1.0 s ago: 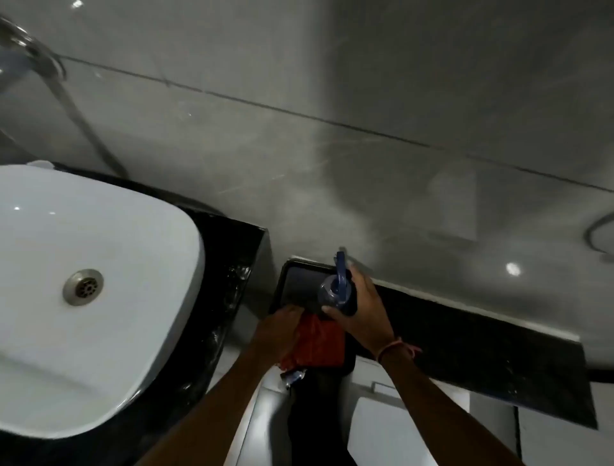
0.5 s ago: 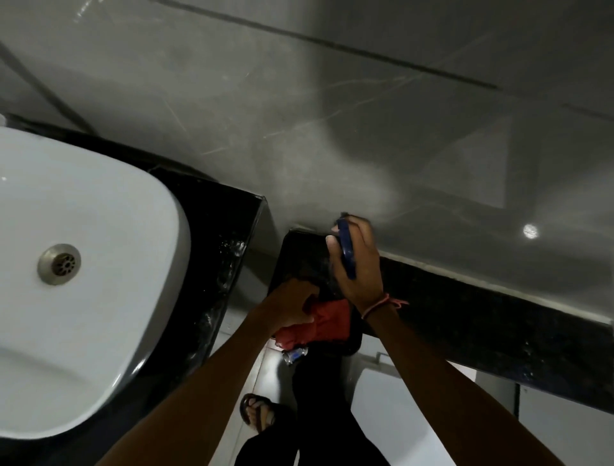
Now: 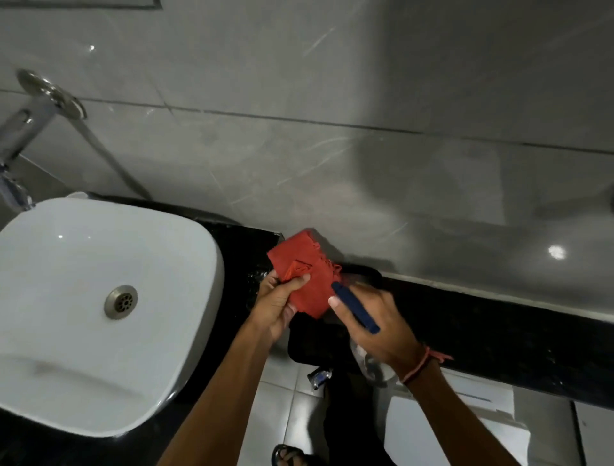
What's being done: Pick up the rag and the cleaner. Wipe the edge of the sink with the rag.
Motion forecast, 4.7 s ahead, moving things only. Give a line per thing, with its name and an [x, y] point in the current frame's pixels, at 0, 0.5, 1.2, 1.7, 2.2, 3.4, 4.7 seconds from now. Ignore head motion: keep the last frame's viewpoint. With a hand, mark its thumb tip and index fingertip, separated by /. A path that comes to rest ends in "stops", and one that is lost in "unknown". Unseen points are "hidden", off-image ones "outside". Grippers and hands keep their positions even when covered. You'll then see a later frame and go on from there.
red rag: [305, 272] [308, 272] [285, 289] [327, 330] [271, 269] [256, 267] outside
clear spray bottle with blue trigger: [367, 341] [370, 334] [362, 296] [374, 288] stops
left hand: [311, 280]/[307, 265] [309, 276]/[309, 260] [284, 281]/[278, 266] [316, 314]/[304, 300] [83, 375]/[82, 357] [105, 392]/[102, 339] outside/[169, 435]
right hand: [331, 296]/[342, 306] [342, 302]/[349, 308] [345, 277]/[364, 272] unknown

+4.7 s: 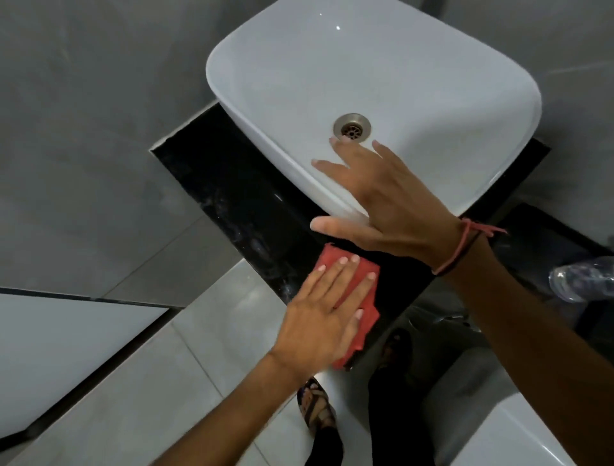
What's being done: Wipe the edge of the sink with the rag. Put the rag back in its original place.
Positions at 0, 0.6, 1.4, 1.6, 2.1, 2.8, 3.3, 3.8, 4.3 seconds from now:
red rag: [347, 303] [188, 157] [255, 201] [197, 145] [216, 192] [368, 307] [332, 334] [354, 360] [557, 315]
left hand: [356, 310]/[365, 273] [196, 152]/[198, 130] [255, 214]/[275, 192] [200, 152]/[210, 127] [233, 195]/[223, 169] [396, 340]/[383, 295] [354, 308]/[348, 280] [359, 357]/[331, 321] [544, 317]/[527, 293]
right hand: [315, 221]/[320, 159] [301, 205]/[306, 145] [313, 201]/[324, 159] [315, 209]/[324, 161] [321, 192]/[330, 148] [414, 196]/[420, 175] [367, 349]/[343, 356] [350, 379]/[352, 366] [599, 330]/[563, 310]

